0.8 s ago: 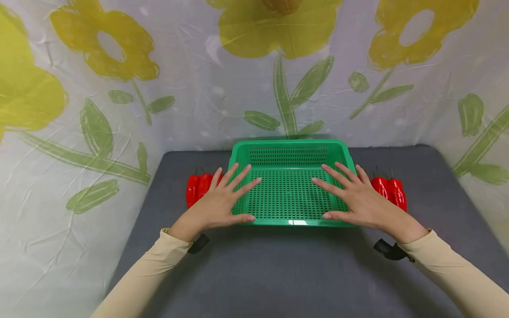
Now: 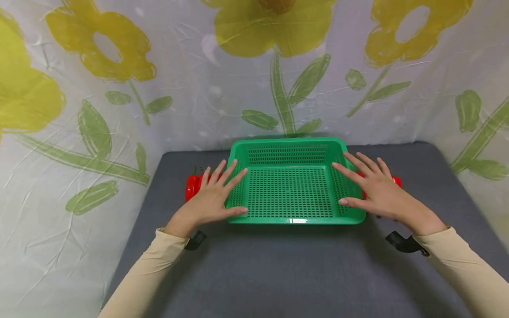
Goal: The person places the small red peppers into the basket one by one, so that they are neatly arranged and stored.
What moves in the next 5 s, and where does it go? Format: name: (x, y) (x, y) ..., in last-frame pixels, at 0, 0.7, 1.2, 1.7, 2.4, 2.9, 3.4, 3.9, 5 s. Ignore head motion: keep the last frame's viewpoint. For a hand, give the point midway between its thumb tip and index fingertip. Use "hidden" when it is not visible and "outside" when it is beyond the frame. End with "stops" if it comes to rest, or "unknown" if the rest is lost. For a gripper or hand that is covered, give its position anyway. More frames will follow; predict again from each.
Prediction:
small red pepper: (397, 182) (397, 182) (397, 182) (397, 182) (396, 194) (397, 194) (396, 194) (397, 194) (402, 193)
left hand: (241, 189) (232, 190) (232, 193) stops
right hand: (332, 183) (375, 170) (385, 180) (387, 187) (386, 190) (388, 190) (388, 189) (389, 189) (394, 183)

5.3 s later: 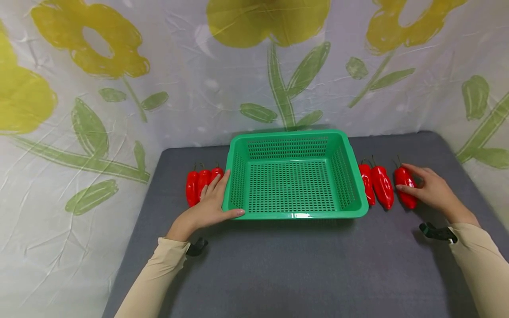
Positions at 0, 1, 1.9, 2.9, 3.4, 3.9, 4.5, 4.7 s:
small red pepper: (406, 186) (406, 177) (384, 163) (353, 159) (330, 162) (313, 160) (292, 160) (285, 162)
right hand: (394, 176) (395, 166) (373, 150) (341, 145) (319, 149) (302, 146) (282, 147) (276, 149)

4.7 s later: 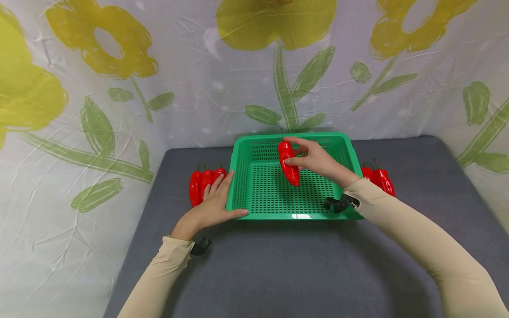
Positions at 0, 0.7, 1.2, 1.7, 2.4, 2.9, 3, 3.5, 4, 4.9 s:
small red pepper: (289, 163) (275, 167) (270, 170) (266, 175) (260, 180) (257, 183) stops
right hand: (280, 150) (266, 155) (261, 159) (256, 163) (251, 171) (247, 173) stops

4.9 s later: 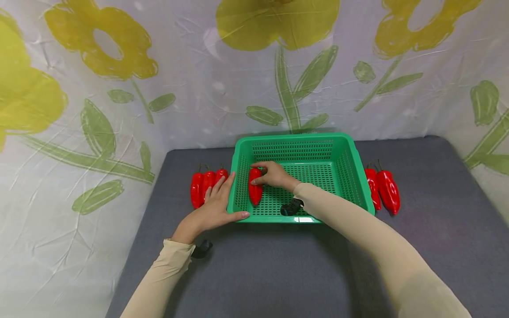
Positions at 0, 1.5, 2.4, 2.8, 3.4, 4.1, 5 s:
right hand: (246, 174) (247, 173) (268, 151) (319, 132) (376, 154) (377, 176) (381, 175)

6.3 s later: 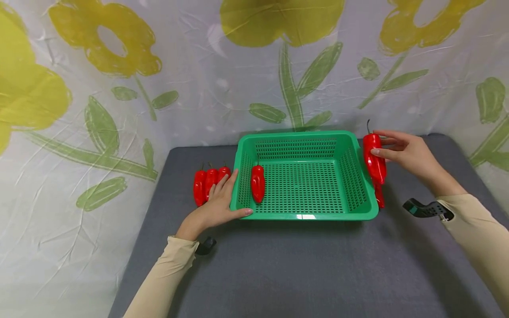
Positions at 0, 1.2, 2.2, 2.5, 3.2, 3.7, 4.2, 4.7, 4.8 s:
small red pepper: (375, 159) (310, 163) (286, 173) (282, 177) (275, 181) stops
right hand: (367, 141) (302, 148) (277, 159) (273, 164) (266, 169) stops

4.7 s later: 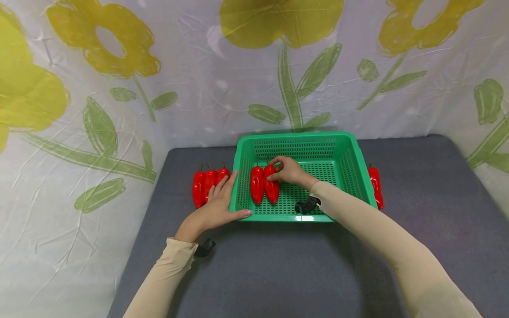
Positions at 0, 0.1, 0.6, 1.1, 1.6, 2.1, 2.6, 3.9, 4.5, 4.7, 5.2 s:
right hand: (264, 172) (264, 172) (265, 172) (265, 171) (267, 167) (291, 149) (354, 133) (365, 172) stops

